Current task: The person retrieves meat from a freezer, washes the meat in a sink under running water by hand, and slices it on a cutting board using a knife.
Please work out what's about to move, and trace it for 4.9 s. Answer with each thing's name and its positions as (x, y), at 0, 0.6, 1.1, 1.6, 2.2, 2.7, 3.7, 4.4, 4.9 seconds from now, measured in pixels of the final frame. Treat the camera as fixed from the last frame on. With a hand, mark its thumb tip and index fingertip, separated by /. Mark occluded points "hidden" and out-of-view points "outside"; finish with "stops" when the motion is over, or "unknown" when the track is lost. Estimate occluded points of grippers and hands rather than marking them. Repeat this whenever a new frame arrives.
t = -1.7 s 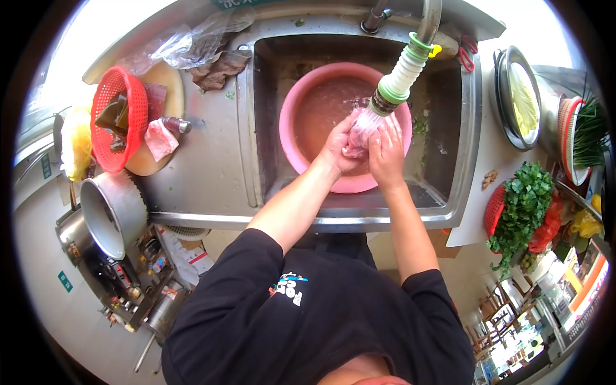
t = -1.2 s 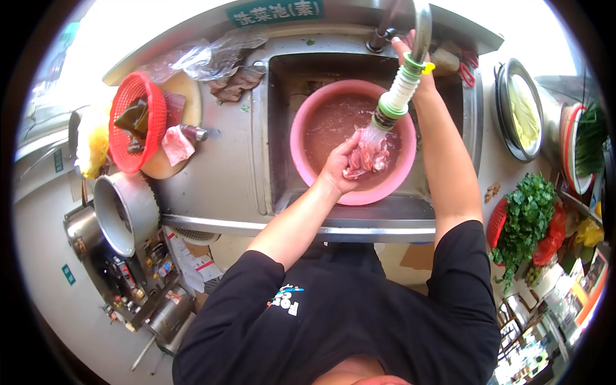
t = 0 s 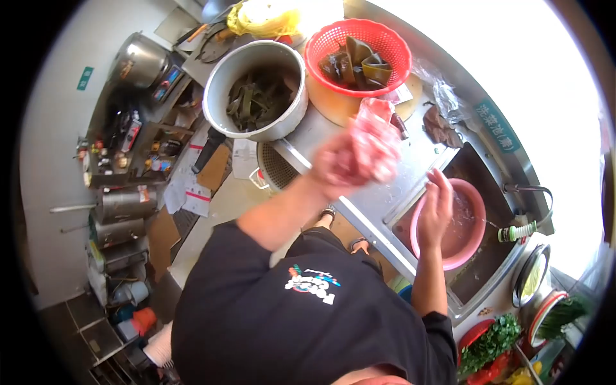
bunch of raw meat chunks: (372, 146) (251, 97) stops
red colander of kelp: (357, 60) (357, 60) (360, 59) (351, 18) (326, 2) (328, 9) (347, 47) stops
steel cleaver: (400, 97) (400, 97) (402, 100) (388, 80) (366, 64) (357, 99) (415, 131) (420, 131) (457, 151)
round yellow cutting board: (358, 96) (358, 96) (358, 96) (358, 96) (365, 83) (370, 106) (368, 142) (365, 153) (368, 179)
left hand: (379, 138)/(399, 147) (276, 90)/(280, 81) (346, 82)/(350, 84) (333, 43)/(341, 45) (300, 22)/(308, 25) (312, 32)/(319, 34) (325, 142)/(317, 130) (318, 160)/(312, 156) (322, 198)/(319, 192)
right hand: (443, 196)/(446, 180) (407, 119)/(411, 112) (414, 126)/(417, 122) (398, 125)/(405, 118) (360, 98)/(367, 103) (355, 139)/(366, 137) (423, 176)/(433, 173) (428, 172)/(435, 166) (463, 189)/(470, 191)

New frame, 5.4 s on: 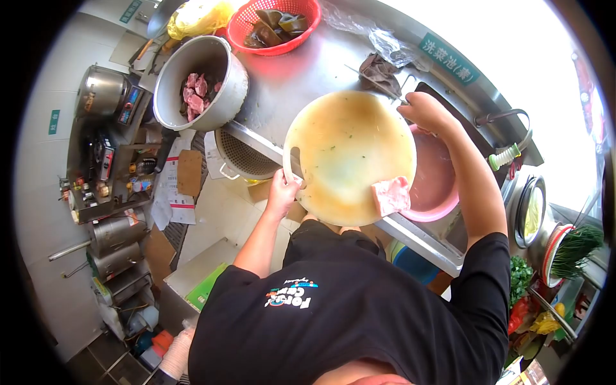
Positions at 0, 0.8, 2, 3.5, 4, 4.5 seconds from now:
steel cleaver: (377, 85) (308, 73) (393, 115) (330, 98) (309, 147) (447, 190)
round yellow cutting board: (349, 159) (349, 154) (341, 125) (345, 116) stops
slab of fatty pork: (392, 196) (392, 196) (392, 196) (229, 136) (259, 118) (372, 166)
brown rag: (380, 74) (332, 69) (272, 109) stops
left hand: (298, 181)/(294, 172) (300, 170)/(295, 160) (284, 126)/(277, 123) (217, 141)/(211, 128) (247, 123)/(242, 110) (368, 155)/(367, 143)
right hand: (402, 110)/(409, 109) (338, 82)/(356, 85) (409, 161)/(414, 170) (331, 139)/(332, 123) (320, 185)/(316, 169) (433, 213)/(432, 211)

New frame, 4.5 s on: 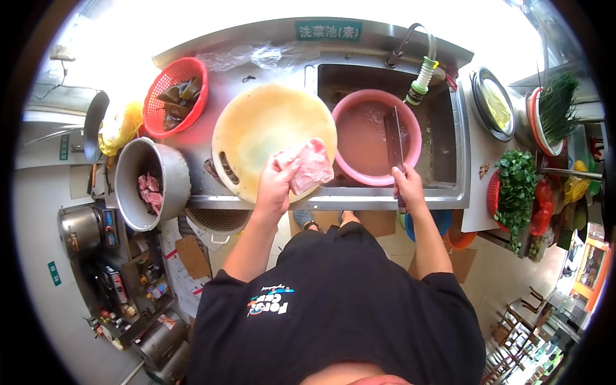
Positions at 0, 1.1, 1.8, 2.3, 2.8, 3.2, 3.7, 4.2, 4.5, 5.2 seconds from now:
steel cleaver: (394, 141) (447, 150) (433, 144) (439, 146) (445, 155) (434, 154) (326, 144) (273, 156) (274, 156) (248, 141)
slab of fatty pork: (308, 166) (430, 90) (415, 121) (423, 117) (428, 68) (410, 86) (277, 150) (257, 160) stops
faucet lever handle: (394, 58) (394, 58) (394, 58) (394, 58) (396, 45) (394, 58) stops
left hand: (296, 160)/(291, 150) (416, 90)/(414, 81) (394, 123)/(395, 114) (409, 116)/(408, 113) (417, 64)/(417, 60) (389, 82)/(384, 77) (270, 157)/(264, 159) (264, 159)/(255, 154) stops
right hand: (394, 168)/(393, 167) (446, 178)/(443, 172) (434, 172)/(430, 164) (439, 173)/(435, 166) (443, 180)/(441, 174) (438, 178)/(432, 181) (356, 170)/(351, 168) (303, 175)/(307, 173) (302, 174)/(305, 172) (281, 159)/(285, 158)

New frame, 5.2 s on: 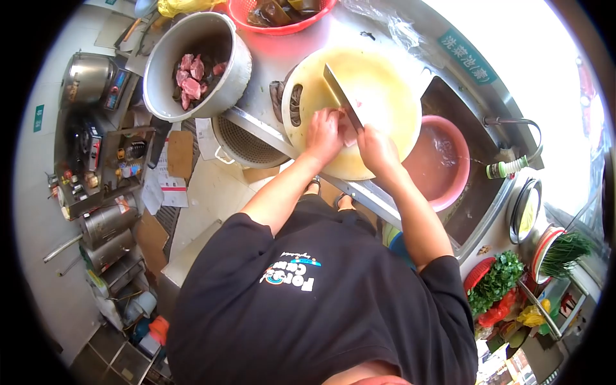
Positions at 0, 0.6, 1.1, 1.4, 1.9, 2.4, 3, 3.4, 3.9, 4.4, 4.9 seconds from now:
steel cleaver: (343, 97) (363, 132) (359, 122) (343, 93) (346, 96) (347, 103) (368, 109) (382, 119) (355, 153) (338, 149) (326, 139)
slab of fatty pork: (347, 125) (349, 125) (349, 127) (347, 126) (347, 127) (348, 127) (345, 131) (342, 126) (332, 142) stops
left hand: (343, 127)/(342, 114) (340, 125)/(335, 111) (341, 126)/(337, 114) (341, 126)/(336, 114) (340, 126)/(336, 114) (342, 125)/(338, 112) (342, 131)/(337, 118) (338, 122)/(327, 109) (330, 154)/(325, 144) (333, 154)/(332, 145) (331, 155)/(331, 149)
right hand: (364, 138)/(367, 139) (380, 163)/(384, 166) (372, 153)/(376, 156) (359, 130)/(364, 136) (362, 133)/(366, 139) (364, 139)/(370, 144) (379, 138)/(384, 143) (392, 155)/(393, 159) (381, 185)/(384, 184) (372, 184)/(375, 185) (364, 176)/(364, 174)

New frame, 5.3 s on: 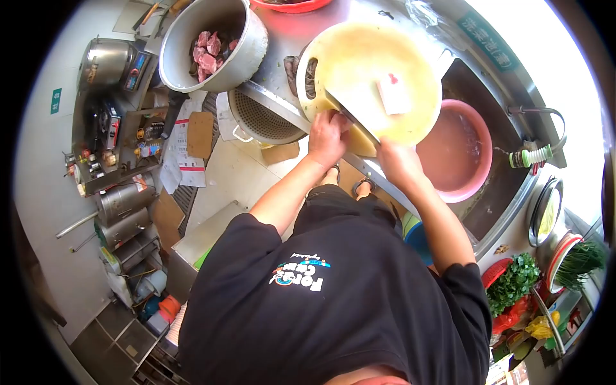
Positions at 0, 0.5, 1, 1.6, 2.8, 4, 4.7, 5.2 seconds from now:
steel cleaver: (351, 116) (349, 153) (349, 161) (333, 153) (338, 138) (331, 149) (336, 132) (333, 151)
slab of fatty pork: (350, 116) (348, 132) (345, 134) (342, 135) (333, 147) (337, 139) (335, 146) (338, 138)
left hand: (346, 130)/(345, 120) (341, 153)/(333, 144) (336, 150)/(340, 144) (329, 149)/(331, 142) (328, 149)/(331, 145) (327, 139)/(332, 138) (329, 150)/(333, 146) (330, 150)/(330, 153)
right hand: (388, 156)/(391, 157) (383, 175)/(387, 175) (385, 189)/(383, 180) (366, 192)/(364, 172) (361, 174)/(359, 160) (366, 182)/(364, 163) (365, 163)/(365, 157) (369, 181)/(364, 167)

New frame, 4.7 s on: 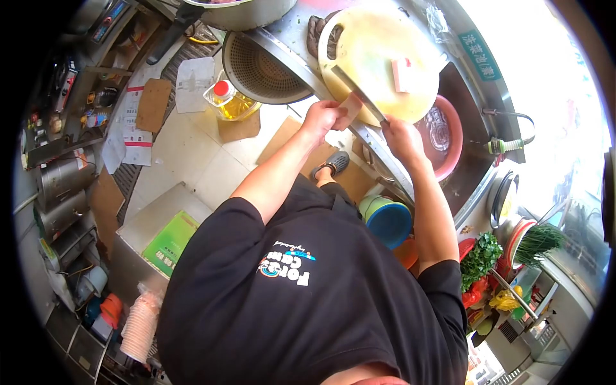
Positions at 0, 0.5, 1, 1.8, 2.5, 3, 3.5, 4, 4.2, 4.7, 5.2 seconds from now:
steel cleaver: (358, 93) (348, 112) (339, 101) (389, 88) (368, 108) (362, 118) (346, 106) (344, 101) (362, 116) (365, 115) (390, 99)
slab of fatty pork: (350, 108) (360, 99) (362, 99) (340, 93) (357, 95) (363, 95) (362, 94) (363, 94) (363, 95) (363, 98) (359, 95)
left hand: (346, 109)/(345, 108) (348, 110)/(348, 112) (351, 114)/(351, 115) (340, 92)/(344, 93) (346, 98)/(335, 90) (360, 101)/(361, 103) (356, 102)/(360, 103) (361, 106)/(366, 105) (356, 109)/(361, 109) (353, 110)/(354, 114) (349, 107)/(353, 102)
right hand: (385, 125)/(382, 121) (384, 144)/(379, 131) (376, 138)/(374, 128) (403, 121)/(401, 118) (388, 144)/(386, 135) (390, 152)/(388, 140) (380, 143)/(380, 128) (378, 139)/(377, 123) (387, 150)/(387, 134) (389, 146)/(387, 132) (402, 135)/(399, 136)

